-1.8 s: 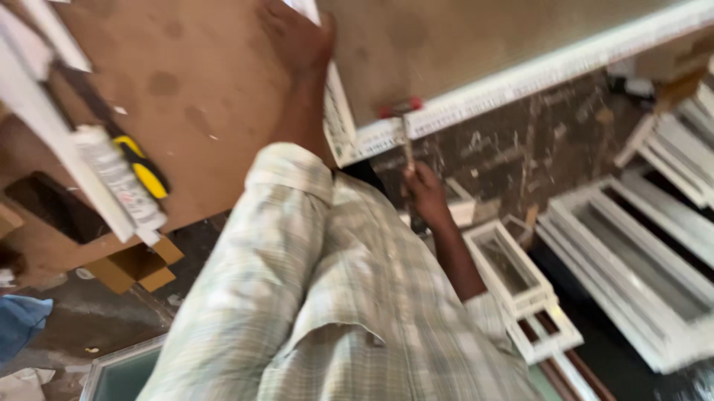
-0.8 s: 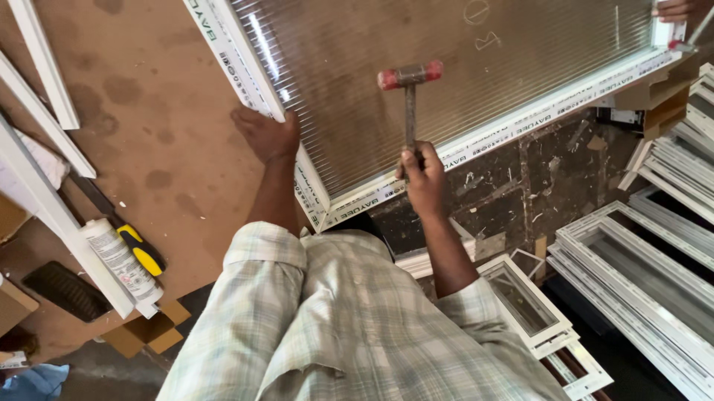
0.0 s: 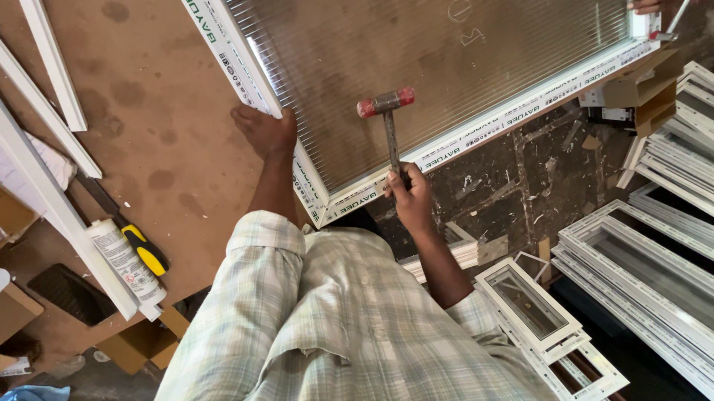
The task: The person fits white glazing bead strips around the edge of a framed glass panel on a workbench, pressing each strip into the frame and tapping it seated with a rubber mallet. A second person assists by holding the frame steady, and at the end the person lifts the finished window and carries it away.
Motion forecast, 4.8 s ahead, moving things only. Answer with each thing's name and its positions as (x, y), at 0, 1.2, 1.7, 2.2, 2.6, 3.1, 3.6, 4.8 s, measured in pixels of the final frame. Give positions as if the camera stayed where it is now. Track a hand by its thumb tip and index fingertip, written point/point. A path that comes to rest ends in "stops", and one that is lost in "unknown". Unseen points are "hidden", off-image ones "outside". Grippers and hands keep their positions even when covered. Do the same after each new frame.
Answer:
red-tipped rubber mallet: (392, 141) (432, 58) (287, 33) (400, 150) (455, 205) (424, 191) (437, 115) (447, 153)
white-framed ribbed glass window: (435, 56) (435, 56) (435, 56) (435, 56) (413, 78) (425, 93) (423, 110) (338, 245)
left hand: (285, 109)/(247, 102) (279, 98)/(240, 95) (280, 95)/(238, 89) (280, 103)/(236, 99) (288, 135)/(242, 112) (307, 190)/(255, 166) (306, 192)/(252, 165) (297, 196)/(250, 159)
right hand: (391, 173)/(391, 174) (424, 58)/(419, 57) (286, 46)/(282, 26) (403, 172)/(398, 167) (447, 251)/(438, 230) (421, 228)/(410, 212) (423, 108)/(417, 109) (432, 149)/(429, 154)

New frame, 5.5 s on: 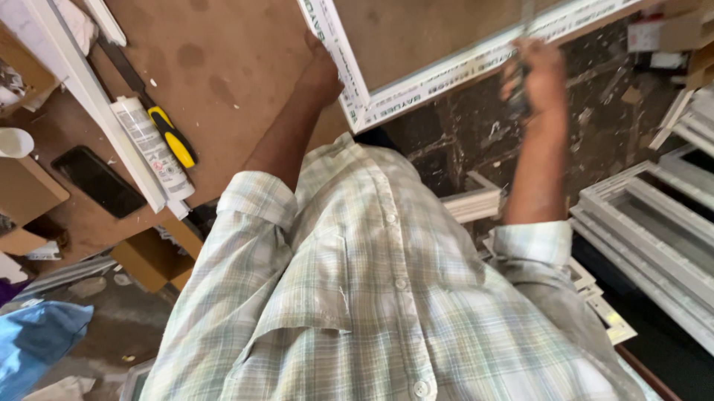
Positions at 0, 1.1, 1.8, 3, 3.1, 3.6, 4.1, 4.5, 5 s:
red-tipped rubber mallet: (525, 25) (482, 193) hidden hidden hidden (619, 136) outside outside outside
left hand: (350, 69)/(307, 13) (342, 87)/(313, 46) (311, 129)/(304, 114) (515, 124)/(522, 89) (507, 127)/(512, 90) (540, 86)/(549, 44) (528, 104)/(521, 76) (543, 145)/(531, 130) (532, 160)/(517, 151)
right hand: (526, 37)/(512, 43) (470, 198)/(469, 199) (429, 224)/(428, 231) (529, 219)/(528, 226) (533, 225)/(531, 233) (609, 144)/(604, 150) outside outside outside

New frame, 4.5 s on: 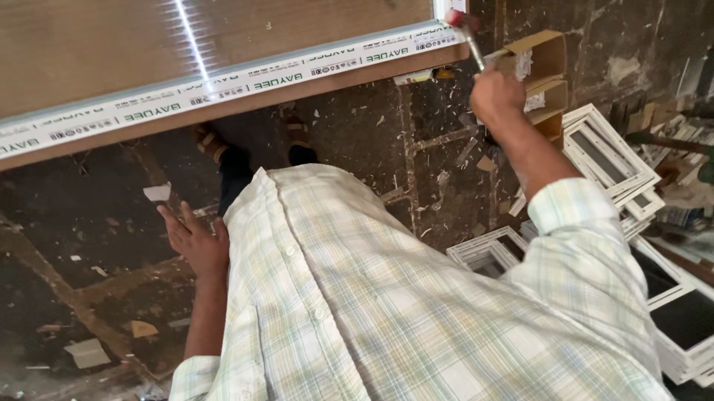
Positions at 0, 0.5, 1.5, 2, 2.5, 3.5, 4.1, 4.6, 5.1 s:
red-tipped rubber mallet: (475, 52) (434, 53) (408, 164) (369, 156) (403, 155) outside (225, 88) (229, 38) (228, 42)
left hand: (216, 218)/(181, 201) (219, 232)/(185, 222) (198, 232)/(161, 220) (180, 211)/(141, 198) (203, 216)/(163, 202) (136, 196)/(94, 180) (186, 231)/(159, 228) (95, 159)/(70, 155) (40, 104)/outside
right hand: (470, 72)/(484, 71) (446, 75)/(457, 70) (405, 171)/(415, 180) (374, 165)/(385, 179) (405, 168)/(413, 180) outside (244, 105)/(253, 108) (250, 73)/(258, 68) (228, 75)/(239, 65)

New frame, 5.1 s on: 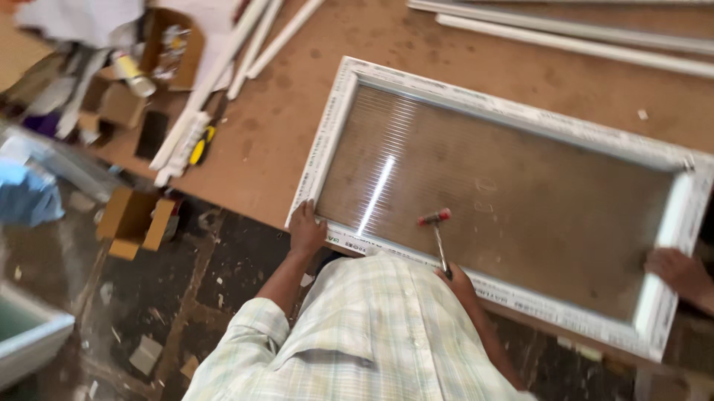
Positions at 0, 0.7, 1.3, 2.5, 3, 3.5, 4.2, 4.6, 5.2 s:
red-tipped rubber mallet: (441, 246) (345, 156) (271, 132) stops
long white glazing bead strip: (586, 47) (586, 47) (586, 47) (418, 23) (398, 133) (346, 224) (346, 226) (357, 221) (428, 246)
left hand: (325, 219)/(310, 196) (347, 141)/(341, 137) (350, 128)/(332, 111) (356, 143)/(342, 114) (282, 158)/(225, 129) (254, 189)/(252, 176) (250, 202)/(265, 186) (272, 193)/(284, 179) (349, 214)/(359, 209)
right hand: (430, 265)/(438, 262) (358, 177)/(365, 170) (470, 58)/(482, 52) outside (685, 189)/(674, 163) (500, 275)/(486, 258) (474, 260)/(489, 275) (445, 250)/(450, 250) (416, 242)/(439, 229)

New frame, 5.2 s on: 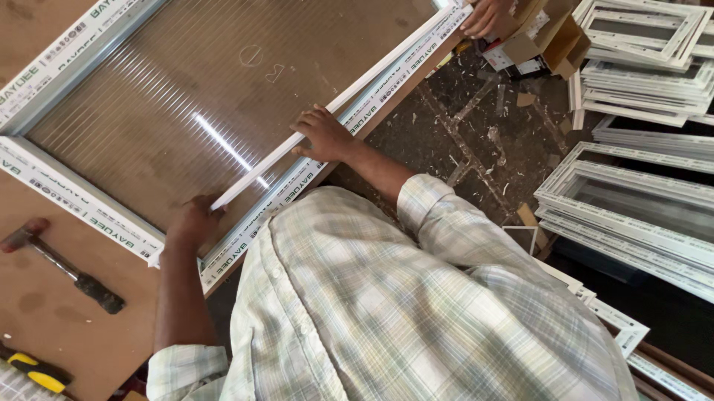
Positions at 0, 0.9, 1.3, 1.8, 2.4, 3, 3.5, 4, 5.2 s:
long white glazing bead strip: (299, 137) (289, 139) (279, 148) (294, 143) (298, 131) (300, 145) (306, 117) (296, 129) (297, 143)
white-framed ribbed glass window: (234, 89) (234, 89) (234, 89) (234, 89) (234, 89) (308, 116) (307, 143) (304, 137) (297, 120)
left hand: (225, 207)/(224, 192) (243, 188)/(215, 190) (246, 189)/(217, 200) (260, 187)/(238, 196) (255, 187)/(231, 193) (234, 225)/(226, 220) unknown
right hand: (287, 152)/(285, 121) (330, 111)/(338, 92) (335, 104)/(338, 85) (343, 102)/(348, 81) (352, 96)/(354, 74) (355, 103)/(356, 85) (343, 73)/(347, 62) (347, 66)/(353, 47) (328, 118)/(341, 96)

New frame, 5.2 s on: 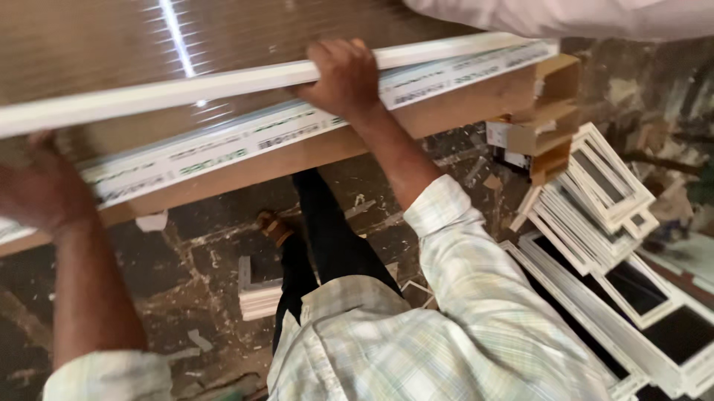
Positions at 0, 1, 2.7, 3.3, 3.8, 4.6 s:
long white glazing bead strip: (212, 86) (277, 86) (309, 35) (333, 42) (375, 49) (243, 95)
white-framed ribbed glass window: (234, 50) outside (337, 18) outside outside (228, 43)
left hand: (54, 132)/(5, 133) (253, 107)/(225, 93) (215, 95)/(187, 103) (190, 99)/(193, 95) unknown
right hand: (288, 78)/(323, 61) (438, 32)/outside unknown

